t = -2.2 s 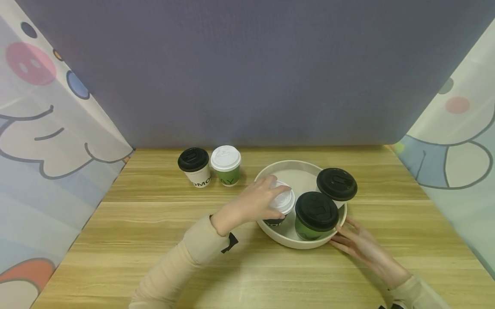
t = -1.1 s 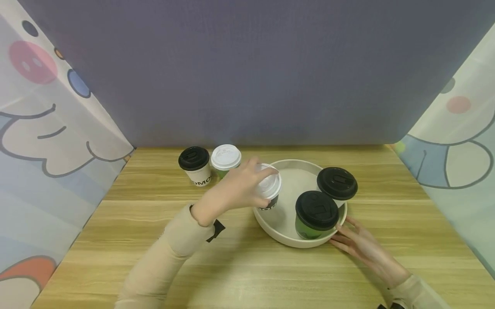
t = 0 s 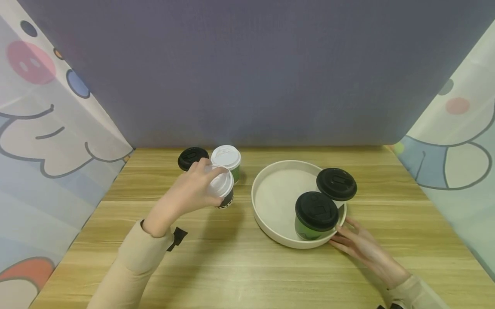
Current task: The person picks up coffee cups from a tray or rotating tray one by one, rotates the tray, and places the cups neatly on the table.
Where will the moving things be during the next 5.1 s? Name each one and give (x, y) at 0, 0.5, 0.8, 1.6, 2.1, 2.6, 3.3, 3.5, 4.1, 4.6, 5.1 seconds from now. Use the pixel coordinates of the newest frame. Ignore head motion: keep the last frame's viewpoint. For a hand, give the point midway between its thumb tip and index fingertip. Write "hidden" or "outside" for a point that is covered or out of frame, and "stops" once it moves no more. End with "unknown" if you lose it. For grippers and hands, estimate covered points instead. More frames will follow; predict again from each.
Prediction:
black coffee cup with white lid: (219, 187) (200, 190) (193, 192) (188, 191) stops
left hand: (221, 188) (201, 190) (195, 190) (187, 188) (187, 186) (189, 185) (228, 196) (239, 205) (263, 221) (279, 236) (283, 242)
right hand: (345, 225) (345, 224) (345, 225) (345, 224) (345, 224) (345, 224) (345, 224) (345, 224) (345, 224) (348, 218) (349, 215)

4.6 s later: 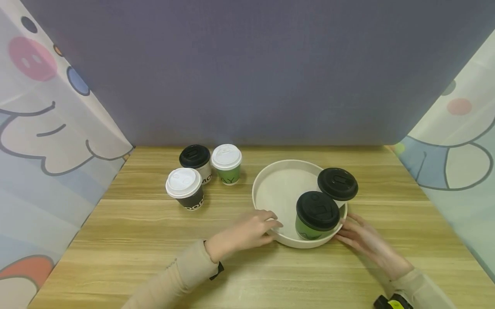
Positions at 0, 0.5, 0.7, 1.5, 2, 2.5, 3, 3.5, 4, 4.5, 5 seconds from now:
left hand: (279, 235) (284, 241) (283, 240) (270, 232) (265, 227) (266, 228) (277, 237) (284, 240) (276, 234) (266, 227) (263, 224)
right hand: (349, 218) (350, 215) (350, 215) (345, 225) (341, 228) (341, 229) (347, 221) (349, 216) (346, 221) (343, 229) (341, 230)

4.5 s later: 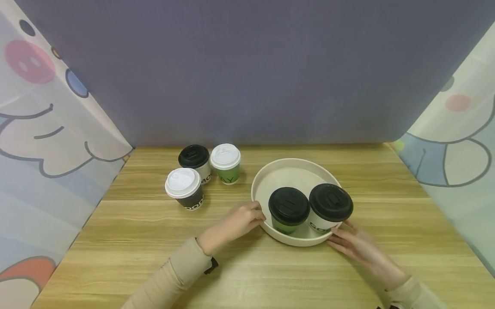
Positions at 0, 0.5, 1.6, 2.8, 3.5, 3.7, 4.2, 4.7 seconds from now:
green coffee cup with black lid: (288, 210) (288, 210) (288, 210) (288, 210) (289, 211) (288, 209) (273, 192) (249, 184)
left hand: (265, 226) (263, 224) (269, 196) (304, 217) (302, 218) (301, 216) (286, 197) (261, 187)

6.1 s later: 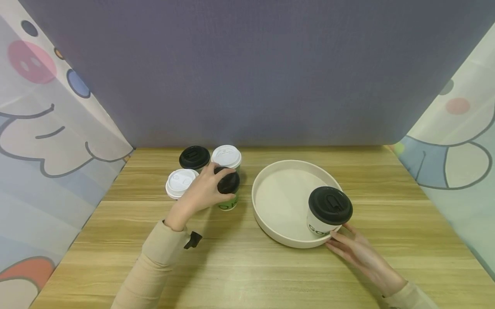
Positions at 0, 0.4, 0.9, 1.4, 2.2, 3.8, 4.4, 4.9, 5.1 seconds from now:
left hand: (232, 186) (232, 187) (233, 188) (233, 188) (236, 184) (299, 247) (295, 244) (281, 239) (276, 236)

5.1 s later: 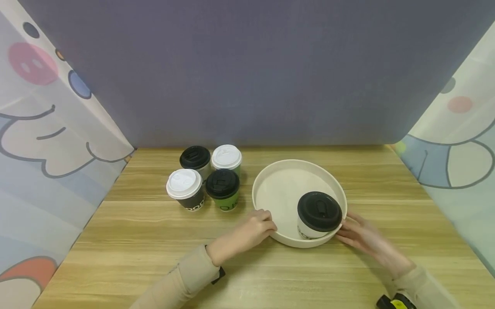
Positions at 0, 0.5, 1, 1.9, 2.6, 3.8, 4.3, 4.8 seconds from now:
left hand: (277, 235) (267, 229) (268, 229) (288, 240) (287, 240) (266, 227) (265, 226) (266, 213)
right hand: (348, 219) (343, 226) (343, 226) (347, 203) (348, 202) (348, 217) stops

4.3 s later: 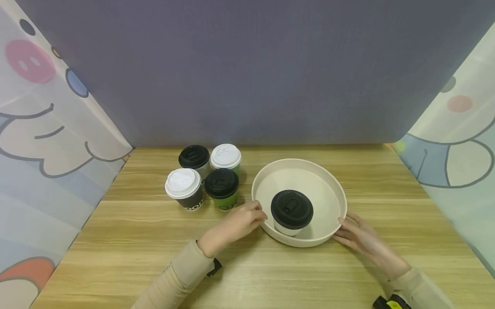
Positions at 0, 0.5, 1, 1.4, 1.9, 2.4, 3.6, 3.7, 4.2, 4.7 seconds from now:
large white coffee cup with black lid: (291, 213) (291, 213) (291, 213) (291, 213) (292, 213) (292, 213) (288, 207) (283, 205) (263, 202) (241, 207)
left hand: (265, 225) (266, 212) (272, 204) (281, 202) (297, 207) (308, 216) (301, 214) (297, 212) (276, 208) (253, 213)

